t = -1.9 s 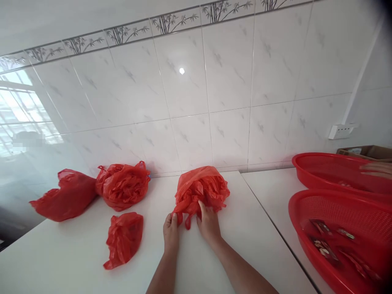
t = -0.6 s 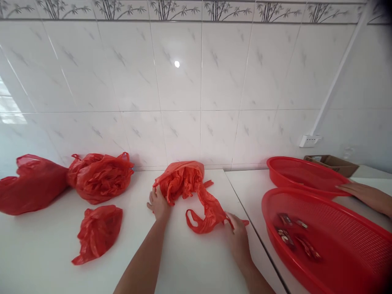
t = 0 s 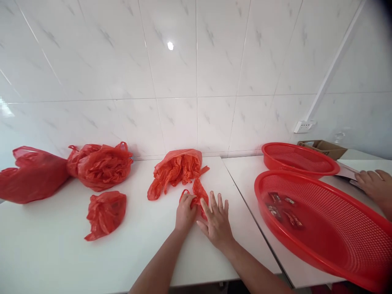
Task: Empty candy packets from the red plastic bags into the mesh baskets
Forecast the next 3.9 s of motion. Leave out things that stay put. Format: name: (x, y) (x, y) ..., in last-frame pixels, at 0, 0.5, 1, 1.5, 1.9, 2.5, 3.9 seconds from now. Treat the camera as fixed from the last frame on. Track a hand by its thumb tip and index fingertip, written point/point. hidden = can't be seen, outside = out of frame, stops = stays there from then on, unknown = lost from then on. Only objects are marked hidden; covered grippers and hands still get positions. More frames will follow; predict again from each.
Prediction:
red plastic bag: (199, 198) (199, 198) (206, 202) (197, 199) (199, 204) (200, 210) (202, 205)
left hand: (193, 204)/(198, 196) (197, 201)/(199, 202) (201, 203)/(203, 206) (169, 194)/(168, 195) (175, 193)/(176, 196) (188, 206)/(195, 204) (173, 193)/(176, 198)
right hand: (200, 219)/(201, 200) (192, 225)/(191, 206) (204, 208)/(204, 205) (232, 195)/(230, 196) (233, 195)/(236, 192) (202, 219)/(198, 224) (232, 218)/(226, 214)

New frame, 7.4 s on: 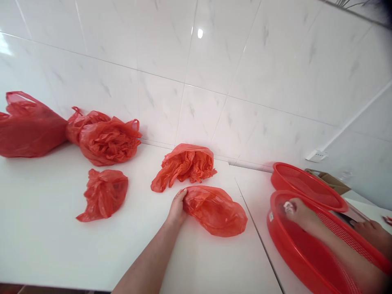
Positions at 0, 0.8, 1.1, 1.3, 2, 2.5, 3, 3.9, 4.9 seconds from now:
red plastic bag: (214, 211) (208, 204) (211, 205) (209, 204) (233, 205) (223, 206) (220, 200) (208, 209) (217, 212)
bunch of candy packets: (289, 208) (213, 208) (212, 207) (212, 207) hidden hidden hidden hidden hidden
left hand: (188, 189)/(188, 191) (187, 187)/(189, 187) (188, 186)/(190, 186) (192, 193)/(193, 189) (204, 155)/(202, 141) (182, 187)/(174, 168) (213, 185)/(213, 178) (197, 187)/(199, 192) (218, 205)/(213, 188)
right hand: (284, 205)/(288, 200) (224, 210)/(219, 206) (234, 217)/(230, 200) (232, 210)/(226, 201) (274, 173)/(268, 174) (256, 202)/(251, 187) (243, 184)/(234, 181) (227, 187)/(214, 188) (211, 192)/(212, 195)

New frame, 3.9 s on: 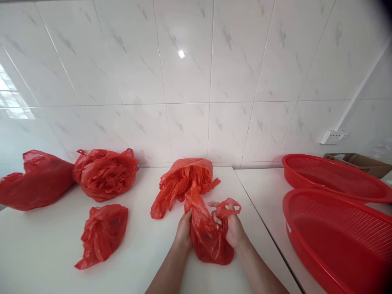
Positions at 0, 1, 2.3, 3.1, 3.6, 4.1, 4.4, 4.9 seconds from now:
red plastic bag: (210, 233) (219, 236) (219, 240) (218, 239) (219, 239) (216, 238) (216, 239) (217, 234)
left hand: (195, 208)/(198, 213) (217, 227)/(209, 208) (209, 217)/(208, 220) (212, 219)/(210, 220) (213, 222)/(207, 221) (208, 217)/(202, 218) (209, 217)/(201, 222) (202, 212)/(202, 215)
right hand: (225, 204)/(213, 206) (210, 212)/(213, 214) (216, 213)/(213, 214) (218, 213)/(214, 207) (218, 215)/(215, 213) (212, 220)/(210, 210) (214, 217)/(212, 214) (224, 205)/(221, 202)

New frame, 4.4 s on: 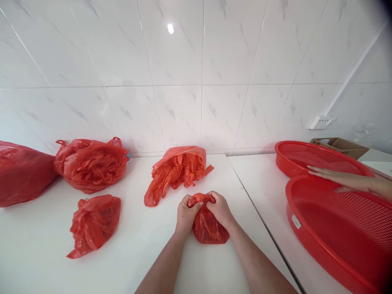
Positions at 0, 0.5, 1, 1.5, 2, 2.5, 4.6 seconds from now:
red plastic bag: (209, 221) (209, 216) (207, 199) (205, 212) (129, 200) (111, 214) (111, 214)
left hand: (202, 202)/(194, 207) (195, 198)/(195, 201) (174, 194)/(176, 195) (207, 211)/(199, 191) (128, 197)/(104, 199) (160, 194)/(155, 182) (192, 205)/(191, 197)
right hand: (207, 202)/(205, 199) (216, 190)/(214, 187) (231, 187)/(232, 184) (204, 201)/(206, 210) (205, 196)/(203, 201) (205, 198)/(202, 200) unknown

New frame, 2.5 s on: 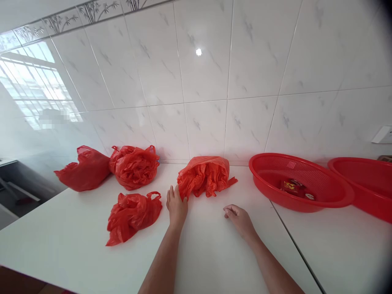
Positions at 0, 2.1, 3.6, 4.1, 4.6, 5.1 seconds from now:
red plastic bag: hidden (234, 217) (229, 223) (216, 202) (229, 209) (229, 210)
left hand: (183, 198)/(180, 187) (213, 215)/(213, 207) (206, 214)/(210, 215) (188, 201)/(189, 194) (204, 210)/(209, 208) (193, 208)/(194, 206)

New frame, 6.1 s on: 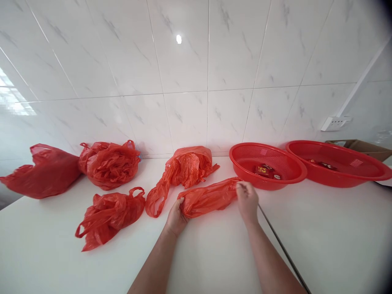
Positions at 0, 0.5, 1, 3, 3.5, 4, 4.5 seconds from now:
red plastic bag: (208, 198) (209, 203) (215, 210) (210, 202) (210, 204) (209, 203) (203, 205)
bunch of red and gold candy packets: (267, 171) (267, 171) (267, 171) hidden hidden (303, 203) (217, 197)
red mesh basket: (267, 165) (267, 165) (267, 165) hidden (304, 210) stops
left hand: (185, 199)/(188, 196) (185, 196)/(190, 193) (190, 202)/(196, 199) (185, 197)/(190, 191) (183, 198)/(189, 193) stops
right hand: (244, 186)/(245, 184) (215, 205)/(218, 210) (213, 203)/(213, 201) unknown

